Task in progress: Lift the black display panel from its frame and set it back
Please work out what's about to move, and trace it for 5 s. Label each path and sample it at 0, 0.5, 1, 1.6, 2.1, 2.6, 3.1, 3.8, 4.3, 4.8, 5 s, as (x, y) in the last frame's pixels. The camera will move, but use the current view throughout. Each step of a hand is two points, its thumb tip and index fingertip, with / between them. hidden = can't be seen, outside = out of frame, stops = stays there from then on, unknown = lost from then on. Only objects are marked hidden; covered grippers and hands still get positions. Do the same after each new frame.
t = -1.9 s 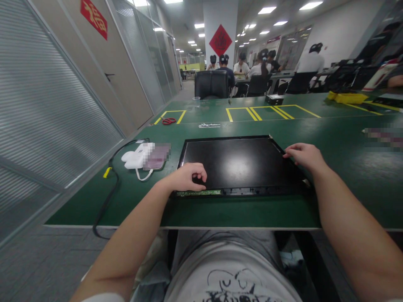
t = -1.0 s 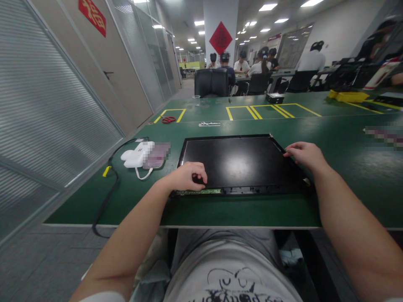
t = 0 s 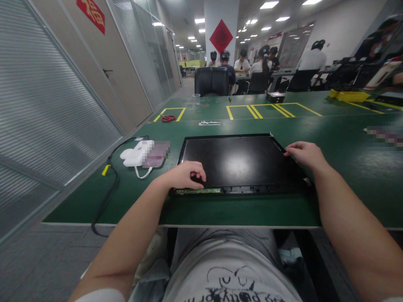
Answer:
left hand: (204, 189)/(203, 184) (204, 188)/(209, 185) (204, 188)/(209, 191) (204, 187)/(209, 192) (204, 187)/(209, 192) (204, 187)/(209, 193) (204, 187)/(209, 193) (205, 181)/(207, 182) (183, 158)/(182, 151) (180, 162)/(181, 164) (180, 163)/(183, 162)

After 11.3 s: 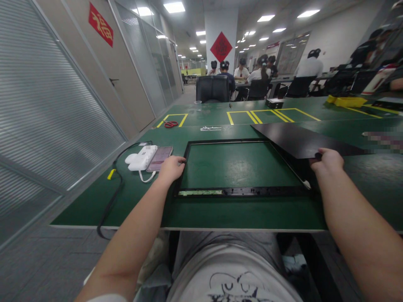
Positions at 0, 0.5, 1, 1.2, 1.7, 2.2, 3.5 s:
black display panel: (303, 140) (306, 138) (278, 139) (266, 140) (252, 127) (244, 132) (239, 155)
left hand: (183, 165)/(186, 162) (185, 165)/(186, 160) (188, 154)/(187, 150) (189, 153)/(187, 149) (187, 151)/(181, 141) (186, 152)/(180, 143) (194, 162)/(187, 151)

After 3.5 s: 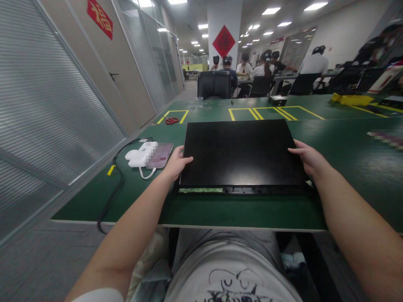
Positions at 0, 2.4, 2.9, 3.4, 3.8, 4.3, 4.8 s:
black display panel: (240, 153) (240, 158) (240, 161) stops
left hand: (194, 159)/(188, 148) (193, 162)/(190, 154) (193, 164)/(189, 159) (194, 164)/(190, 160) (194, 165)/(191, 159) (194, 165)/(191, 159) (186, 161)/(184, 159)
right hand: (286, 152)/(282, 140) (277, 156)/(278, 148) (276, 157)/(278, 153) (275, 157)/(279, 153) (274, 158)/(279, 153) (276, 157)/(277, 151) (288, 155)/(288, 152)

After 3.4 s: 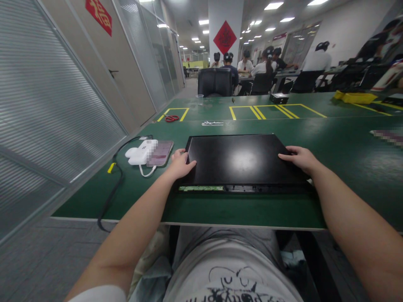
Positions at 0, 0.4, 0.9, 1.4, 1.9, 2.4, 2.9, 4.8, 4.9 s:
left hand: (194, 162)/(190, 158) (194, 163)/(191, 158) (194, 163)/(191, 157) (186, 159)/(184, 157) (185, 160)/(187, 159) (184, 157)/(188, 156) (189, 150)/(185, 142) (189, 147)/(189, 144) (188, 144)/(189, 146)
right hand: (276, 155)/(280, 151) (275, 156)/(280, 151) (277, 155)/(278, 150) (289, 153)/(289, 150) (286, 155)/(285, 152) stops

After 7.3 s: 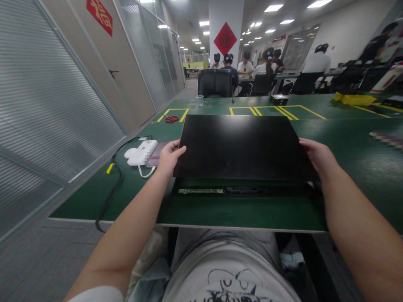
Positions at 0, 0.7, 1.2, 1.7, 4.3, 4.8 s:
black display panel: (241, 147) (248, 144) (266, 140) (310, 134) hidden (315, 137)
right hand: (296, 143)/(293, 141) (304, 141)/(296, 137) (322, 138)/(317, 135) (334, 142)/(349, 144) unknown

